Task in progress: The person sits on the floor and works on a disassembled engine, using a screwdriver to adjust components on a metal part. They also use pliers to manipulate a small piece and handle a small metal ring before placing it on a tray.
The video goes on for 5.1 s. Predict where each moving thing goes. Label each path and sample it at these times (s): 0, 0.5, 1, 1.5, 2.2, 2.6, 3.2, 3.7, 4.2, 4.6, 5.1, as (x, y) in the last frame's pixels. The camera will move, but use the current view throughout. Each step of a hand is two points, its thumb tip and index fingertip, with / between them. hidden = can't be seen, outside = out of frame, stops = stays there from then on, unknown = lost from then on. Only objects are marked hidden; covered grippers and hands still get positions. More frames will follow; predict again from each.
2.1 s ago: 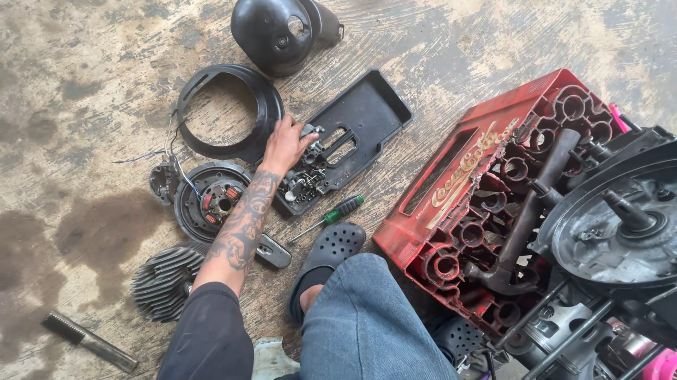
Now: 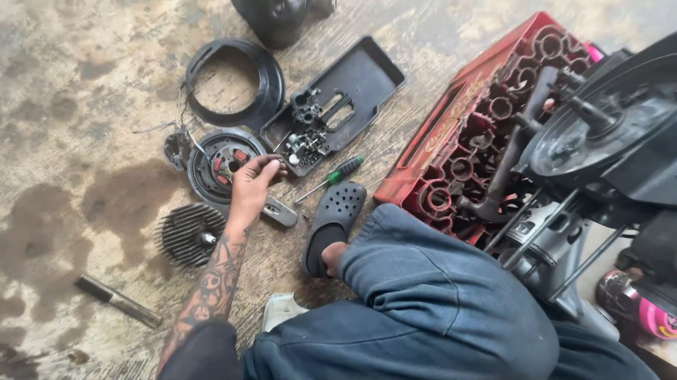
small metal screw: hidden hidden hidden hidden (369, 356) outside outside outside outside outside outside
small coiled metal ring: hidden hidden hidden hidden (362, 334) outside outside outside outside outside outside
left hand: (278, 167)/(282, 161) (298, 214)/(298, 208) (302, 203)/(302, 204) (299, 211)/(306, 208) (360, 340)/(359, 322) outside/(442, 368) outside outside outside outside outside

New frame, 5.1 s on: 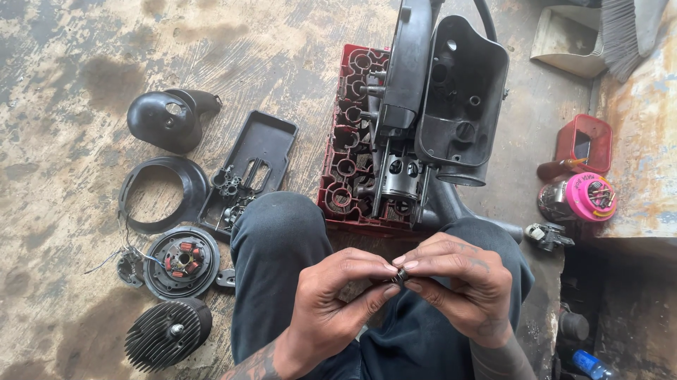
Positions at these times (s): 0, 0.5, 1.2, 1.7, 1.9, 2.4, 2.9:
small coiled metal ring: (397, 278) (393, 280) (381, 284) (388, 286) (395, 286) stops

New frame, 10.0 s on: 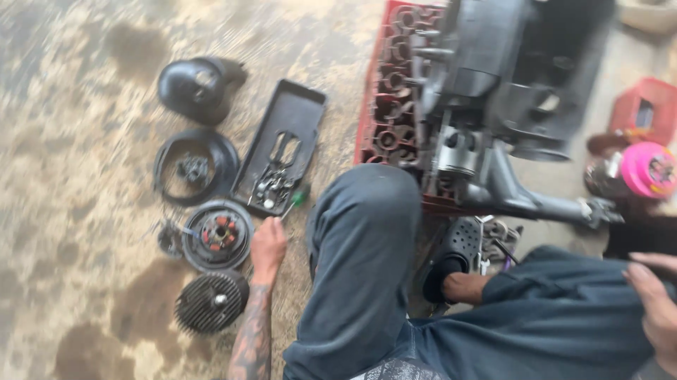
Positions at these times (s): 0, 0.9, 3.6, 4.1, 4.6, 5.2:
green-handled screwdriver: (292, 206) outside (527, 376) (527, 376) (527, 376) hidden
yellow and black screwdriver: hidden hidden (441, 306) (441, 306) (469, 308) outside
right hand: (635, 268)/(632, 257) outside/(615, 359) (470, 374)/(480, 367) (456, 315)/(468, 312) (478, 312)/(483, 319) outside

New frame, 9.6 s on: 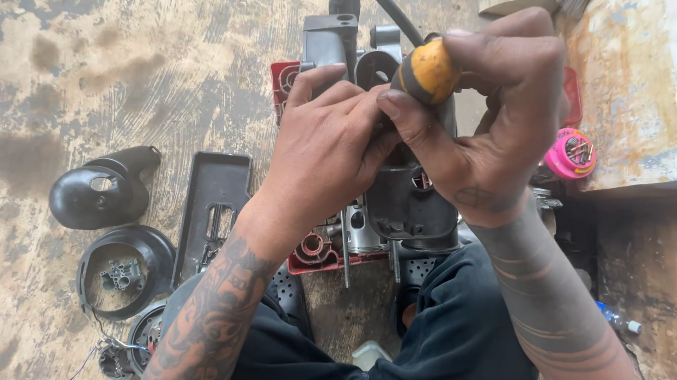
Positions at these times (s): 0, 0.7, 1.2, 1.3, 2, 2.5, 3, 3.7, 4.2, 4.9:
yellow and black screwdriver: (421, 76) (436, 85) (429, 80) (433, 80) (431, 103) (455, 82) (424, 104) (444, 97) (415, 115) (419, 108)
left hand: (407, 119)/(386, 114) (414, 128)/(395, 112) (409, 123)/(397, 100) (414, 120)/(400, 98) (408, 134)/(379, 114) (414, 139)/(410, 94) (395, 147)/(392, 109) (409, 133)/(410, 98) (388, 145)/(405, 100) (385, 135)/(404, 97)
right hand: (388, 91)/(459, 40) (391, 97)/(478, 51) (390, 100)/(468, 44) (398, 100)/(472, 48) (413, 131)/(445, 63) (423, 102)/(478, 43) (413, 114)/(446, 51) (405, 117)/(481, 61) (381, 136)/(434, 78) (384, 132)/(440, 69)

